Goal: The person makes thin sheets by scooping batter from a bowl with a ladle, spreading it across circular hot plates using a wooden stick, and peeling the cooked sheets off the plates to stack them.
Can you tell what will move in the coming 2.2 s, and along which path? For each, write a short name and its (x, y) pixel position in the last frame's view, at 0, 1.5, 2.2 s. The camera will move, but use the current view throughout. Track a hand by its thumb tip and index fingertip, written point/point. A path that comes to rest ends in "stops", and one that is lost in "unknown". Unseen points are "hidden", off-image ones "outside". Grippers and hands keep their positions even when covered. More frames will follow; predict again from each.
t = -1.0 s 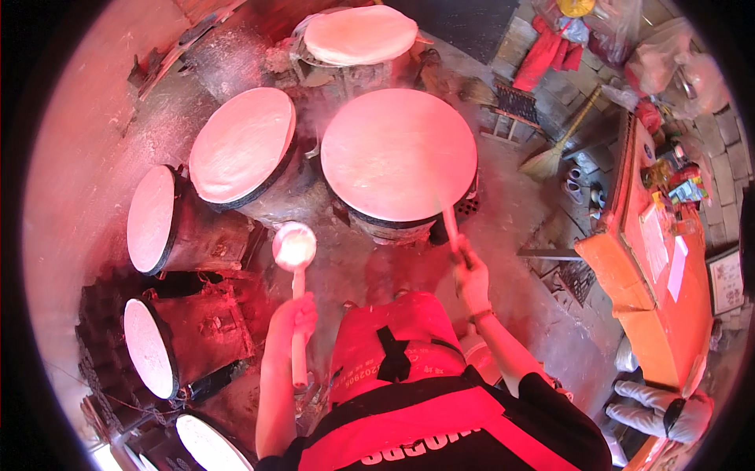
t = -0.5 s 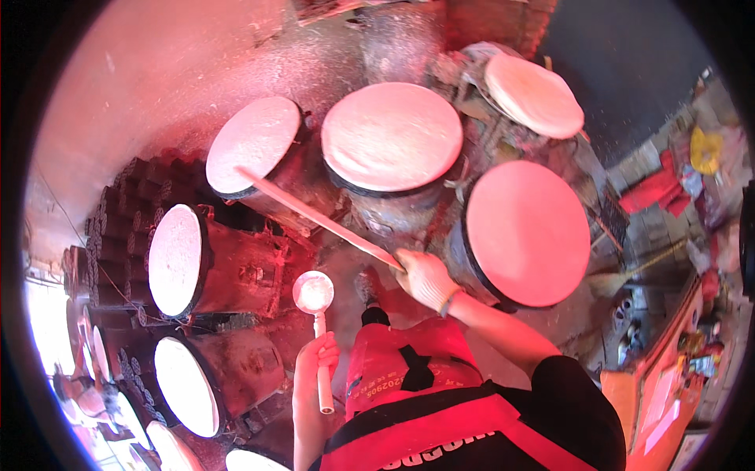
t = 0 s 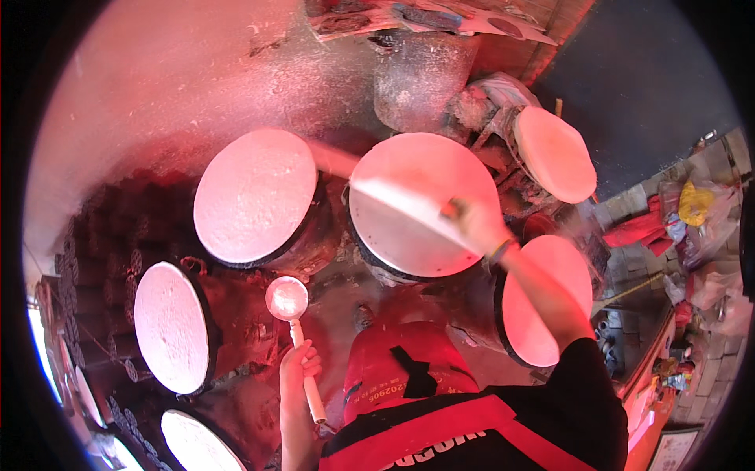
metal ladle with a pale handle: (296, 330) outside outside
long flat wooden stick: (383, 180) outside outside
left hand: (306, 343)/(306, 345) outside outside
right hand: (455, 214)/(452, 207) (390, 447)/(375, 446) outside

